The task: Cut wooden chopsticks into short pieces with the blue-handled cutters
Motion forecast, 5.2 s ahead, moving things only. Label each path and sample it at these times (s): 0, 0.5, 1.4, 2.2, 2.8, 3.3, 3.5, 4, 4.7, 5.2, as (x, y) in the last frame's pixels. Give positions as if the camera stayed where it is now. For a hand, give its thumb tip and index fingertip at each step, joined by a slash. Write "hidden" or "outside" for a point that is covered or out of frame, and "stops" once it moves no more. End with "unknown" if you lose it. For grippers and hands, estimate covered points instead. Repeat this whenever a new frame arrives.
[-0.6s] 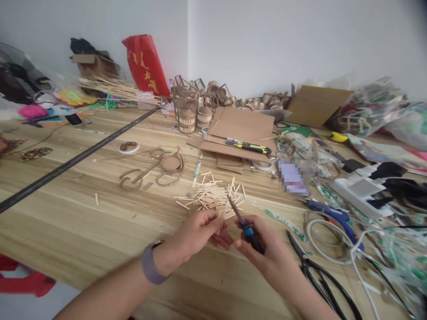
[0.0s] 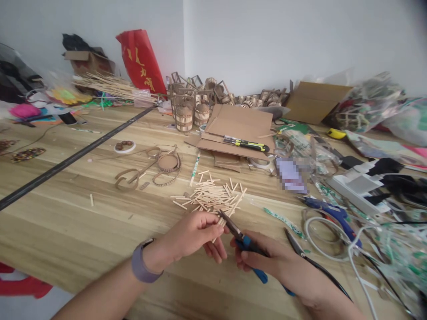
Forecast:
blue-handled cutters: (243, 241) (242, 242) (241, 242) (239, 239) (240, 241) (241, 241) (241, 241) (239, 239) (241, 227) (237, 228)
wooden chopstick: (218, 231) (235, 222) (236, 221) (235, 220) (237, 220) (238, 221) (238, 222) (237, 220) (241, 226) (234, 230)
left hand: (230, 225)/(224, 239) (235, 234)/(228, 247) (233, 234)/(227, 248) (232, 227)/(227, 246) (232, 230)/(228, 246) (232, 229)/(228, 245) (233, 230)/(229, 245) (229, 226)/(228, 243) (223, 233)/(227, 240) (218, 233)/(217, 243)
right hand: (237, 253)/(233, 253) (237, 259)/(232, 254) (238, 259)/(233, 255) (238, 263)/(231, 251) (239, 265)/(230, 251) (241, 264)/(231, 250) (241, 263)/(232, 252) (231, 251)/(230, 249) (237, 230)/(235, 226) (232, 231)/(235, 232)

